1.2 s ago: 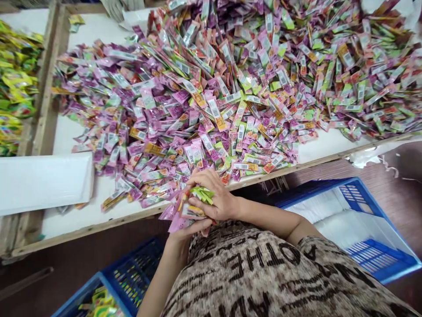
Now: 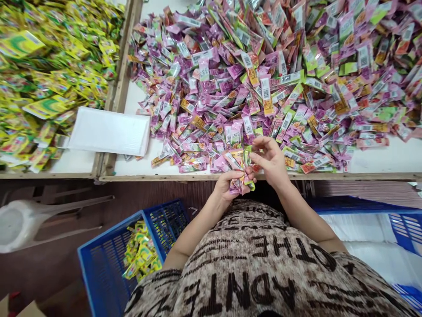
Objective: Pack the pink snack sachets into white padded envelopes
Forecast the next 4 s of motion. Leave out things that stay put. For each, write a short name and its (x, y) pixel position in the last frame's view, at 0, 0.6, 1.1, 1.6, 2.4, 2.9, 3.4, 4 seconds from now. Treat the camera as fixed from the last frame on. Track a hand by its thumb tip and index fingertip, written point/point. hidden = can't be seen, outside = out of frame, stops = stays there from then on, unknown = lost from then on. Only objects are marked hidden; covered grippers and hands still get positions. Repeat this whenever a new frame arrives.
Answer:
bunch of pink snack sachets: (239, 170) (240, 171) (241, 167) (235, 163) (228, 166) (196, 165) (193, 166) (192, 165)
left hand: (242, 174)/(247, 173) (238, 160)/(242, 161) (244, 168)/(245, 164) (240, 164)/(238, 160) (241, 167)/(239, 163) (190, 160)/(190, 157) (189, 161)/(192, 156) (189, 163)/(195, 159)
right hand: (250, 155)/(254, 144) (241, 186)/(239, 169) (255, 167)/(255, 172) (258, 166)/(260, 167) (237, 190)/(228, 182) (304, 162)/(296, 160) (290, 136)/(292, 134) unknown

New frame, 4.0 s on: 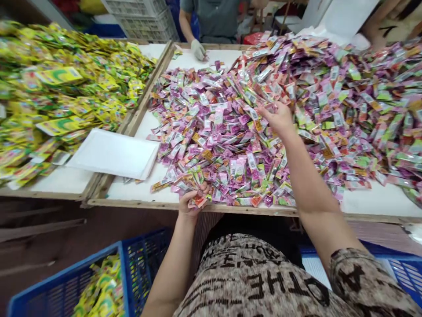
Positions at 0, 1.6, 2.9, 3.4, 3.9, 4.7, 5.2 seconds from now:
bunch of pink snack sachets: (196, 196) (196, 198) (226, 185) (225, 193) (237, 183) (283, 181) (241, 201)
white padded envelope: (116, 154) (116, 154) (116, 154) (116, 154) (116, 154) (213, 189) (202, 192)
left hand: (195, 194)/(199, 190) (196, 197)/(199, 189) (244, 203)/(240, 195) (234, 220)/(243, 194) (185, 177)/(187, 167) (221, 208)/(218, 209) (226, 197)/(221, 207)

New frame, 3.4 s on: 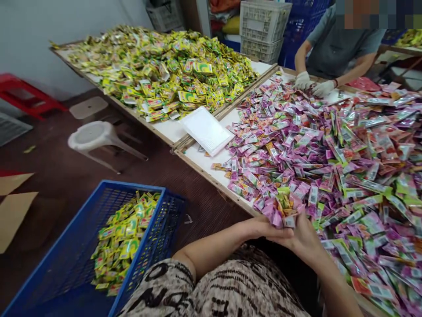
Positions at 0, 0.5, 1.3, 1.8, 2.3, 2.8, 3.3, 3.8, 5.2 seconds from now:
bunch of pink snack sachets: (284, 207) (300, 206) (363, 237) (285, 224) (283, 220) hidden hidden hidden hidden
white padded envelope: (207, 131) (207, 131) (262, 196) (253, 192) (250, 190) (248, 193) (251, 195) (256, 183) (236, 173)
left hand: (296, 237)/(304, 219) (256, 173)/(257, 166) (265, 217)/(262, 216) (275, 210)/(268, 216) (282, 203)/(289, 203) (288, 213)/(286, 214) (277, 218)/(273, 212) (281, 230)/(280, 231) (230, 183)/(239, 180)
right hand: (275, 231)/(285, 208) (285, 216)/(293, 203) (331, 239)/(347, 222) (289, 235)/(295, 219) (289, 232)/(285, 213) (281, 225)/(283, 212) (281, 224)/(281, 210) (278, 224)/(279, 217) unknown

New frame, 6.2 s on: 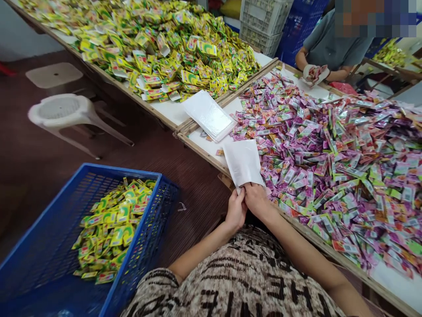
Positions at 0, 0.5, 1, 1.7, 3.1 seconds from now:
white padded envelope: (244, 164) (243, 165) (247, 171) (251, 178) (256, 177)
left hand: (246, 188)/(246, 185) (250, 196)/(248, 195) (250, 214)/(248, 208) (262, 167)/(260, 157) (255, 203)/(265, 197)

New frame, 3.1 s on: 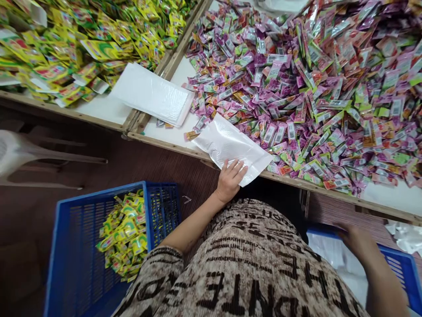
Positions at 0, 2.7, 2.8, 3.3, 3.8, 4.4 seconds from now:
white padded envelope: (232, 150) outside stops
few pink snack sachets: hidden hidden hidden hidden (342, 132) (328, 137)
left hand: (239, 177)/(247, 166) (270, 150)/(261, 158) (264, 151)/(257, 157) (261, 155)/(257, 159) (262, 153)/(258, 158) (310, 146)/(306, 148)

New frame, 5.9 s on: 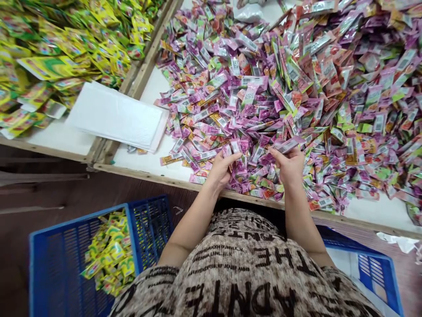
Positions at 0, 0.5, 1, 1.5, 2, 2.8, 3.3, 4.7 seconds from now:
bunch of pink snack sachets: (231, 151) (227, 161) (237, 170) (262, 177) (257, 186) (247, 184) (246, 185) (260, 199)
few pink snack sachets: (288, 146) (262, 160) (260, 165) hidden hidden hidden hidden hidden
green and pink snack sachets: hidden hidden hidden (312, 163) (315, 160) (300, 173) (346, 185) (268, 184)
left hand: (243, 155)/(239, 146) (237, 159)/(234, 155) (252, 174)/(245, 166) (272, 183)/(264, 184) (271, 192)/(265, 188) (257, 182)/(257, 183) (256, 183)/(255, 183) (278, 207)/(271, 189)
right hand: (270, 150)/(277, 151) (252, 166)/(254, 159) (256, 173)/(255, 169) (308, 165)/(315, 163) (305, 161)/(307, 160) (287, 174)/(290, 175) (324, 184)/(329, 180) (268, 188)/(264, 179)

